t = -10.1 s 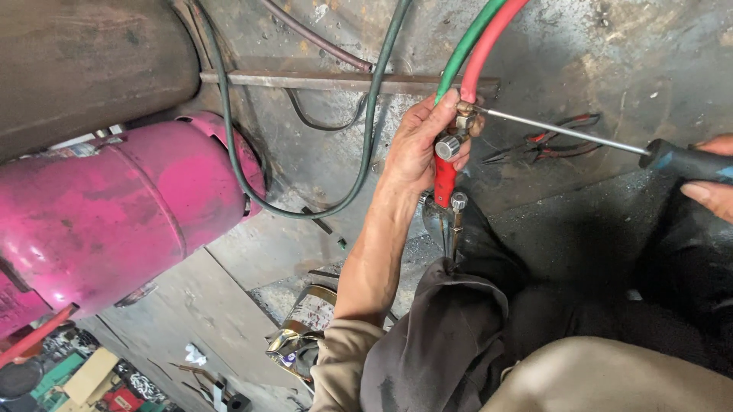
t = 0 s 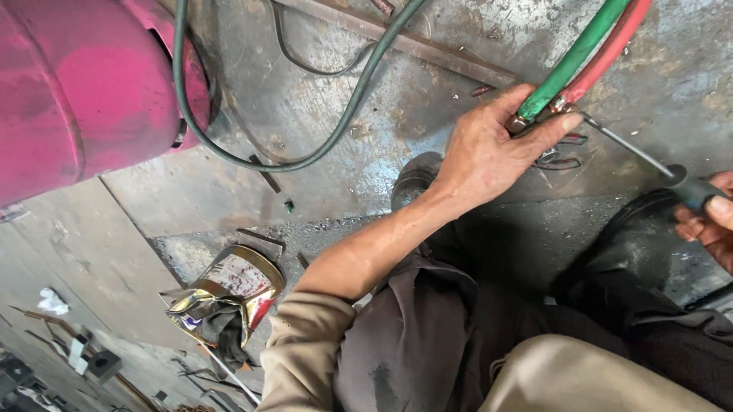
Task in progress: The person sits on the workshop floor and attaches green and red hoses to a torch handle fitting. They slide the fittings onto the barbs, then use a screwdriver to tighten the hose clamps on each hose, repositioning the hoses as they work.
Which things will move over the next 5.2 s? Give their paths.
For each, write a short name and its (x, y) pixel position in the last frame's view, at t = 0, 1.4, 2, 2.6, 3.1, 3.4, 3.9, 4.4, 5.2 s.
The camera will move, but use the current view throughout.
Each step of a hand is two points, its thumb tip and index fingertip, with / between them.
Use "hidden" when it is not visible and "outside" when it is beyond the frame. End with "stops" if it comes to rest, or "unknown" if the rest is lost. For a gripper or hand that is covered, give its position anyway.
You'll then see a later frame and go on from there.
red torch handle with metal valves: (543, 151) (525, 146) (524, 148) (521, 153) (509, 163) (493, 168) stops
green hose: (576, 57) (561, 46) (562, 49) (567, 53) (569, 58) (569, 58) (568, 61) (567, 62) (574, 60)
red hose: (608, 54) (597, 43) (597, 47) (601, 50) (605, 55) (605, 59) (608, 61) stops
dark-handled screwdriver: (664, 172) (664, 166) (667, 150) (723, 159) stops
metal hose clamp: (561, 105) (550, 98) (552, 100) (558, 103) (579, 89) (566, 107) (564, 114) stops
left hand: (575, 124)/(562, 106) (538, 109)/(542, 99) (542, 112)/(545, 105) (547, 121)/(557, 100) (552, 118)/(560, 95) (552, 112)/(561, 106) (548, 109)/(562, 109) (551, 110)/(564, 110) (553, 116)/(565, 107)
right hand: (711, 202)/(711, 204) outside/(687, 202) (708, 194)/(730, 192) (576, 120)/(592, 99) (599, 104)/(606, 97) (579, 116)/(595, 109) (577, 124)/(592, 114) (579, 123)/(593, 116) (580, 129)/(583, 116)

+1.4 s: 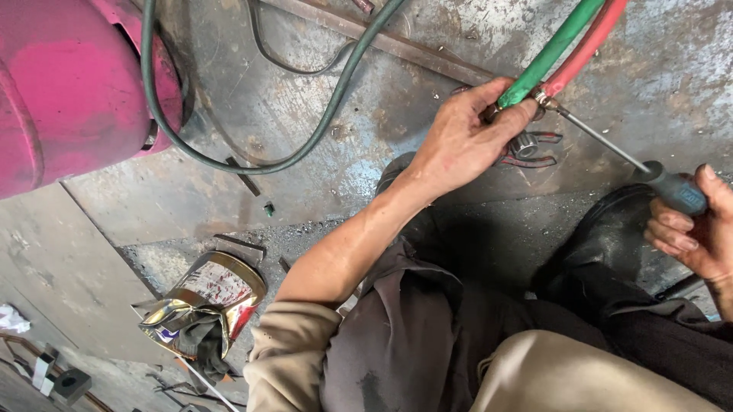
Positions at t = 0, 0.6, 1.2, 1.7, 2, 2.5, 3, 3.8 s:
red torch handle with metal valves: (518, 147) (516, 148) (513, 153) (501, 164) (486, 168) stops
green hose: (554, 48) (555, 51) (558, 55) (560, 60) (561, 60) (561, 63) (559, 65) (566, 62)
red hose: (589, 46) (588, 50) (591, 53) (594, 58) (595, 62) (599, 64) stops
dark-handled screwdriver: (639, 166) (637, 151) (707, 159) stops
metal hose clamp: (543, 100) (544, 101) (551, 104) (572, 90) (558, 108) (556, 115) stops
left hand: (532, 110)/(534, 100) (535, 113)/(537, 106) (539, 122)/(547, 102) (543, 119)/(550, 96) (545, 113)/(551, 107) (542, 110)/(552, 111) (544, 111)/(554, 111) (546, 117)/(555, 109)
right hand: (717, 177)/(660, 200) (674, 192)/(693, 190) (568, 121)/(584, 101) (590, 106)/(598, 99) (571, 117)/(586, 111) (568, 125)/(583, 115) (569, 124)/(583, 118) (569, 130)/(572, 117)

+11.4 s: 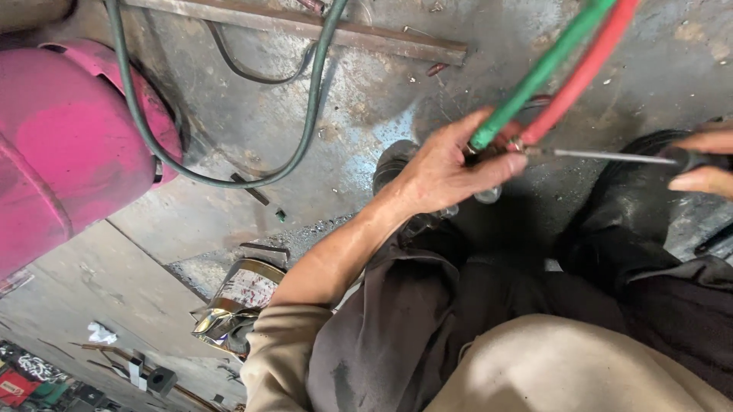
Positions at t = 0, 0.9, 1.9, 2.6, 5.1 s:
red torch handle with metal valves: (475, 189) (461, 188) (463, 211) (437, 167) (471, 181)
green hose: (543, 69) (531, 67) (560, 75) (498, 45) (518, 35)
red hose: (584, 73) (573, 64) (630, 27) (537, 43) (551, 36)
dark-handled screwdriver: (664, 161) (633, 105) (633, 105) (633, 105) hidden
metal hose clamp: (519, 145) (516, 135) (531, 156) (519, 99) (509, 120)
left hand: (516, 166)/(517, 129) (512, 148)/(516, 121) (518, 172)/(529, 146) (481, 115)/(501, 89) (497, 120)/(506, 100)
right hand: (673, 187)/(658, 161) (584, 149)/(597, 103) (547, 158)/(535, 141) (513, 147)/(515, 110) unknown

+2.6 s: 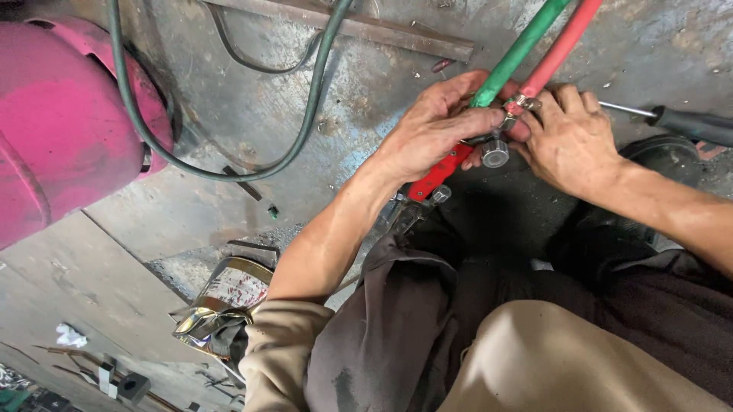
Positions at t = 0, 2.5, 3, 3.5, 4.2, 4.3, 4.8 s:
red torch handle with metal valves: (449, 166) (485, 182) (481, 181) (474, 187) (472, 201) (469, 205) (491, 229)
green hose: (522, 46) (544, 36) (555, 48) (562, 60) (616, 88) (624, 92) (643, 107)
red hose: (562, 46) (576, 40) (595, 49) (601, 62) (657, 103) (666, 110) (691, 129)
dark-handled screwdriver: (653, 114) hidden hidden (652, 124) (662, 22) stops
metal hose clamp: (526, 103) (527, 122) (545, 121) (547, 127) (557, 177) (557, 184) (571, 199)
left hand: (501, 115)/(519, 91) (517, 122)/(524, 102) (536, 124)/(543, 111) (544, 139)/(541, 114) (545, 190)/(554, 184) (541, 196)/(551, 193) (557, 217)/(569, 200)

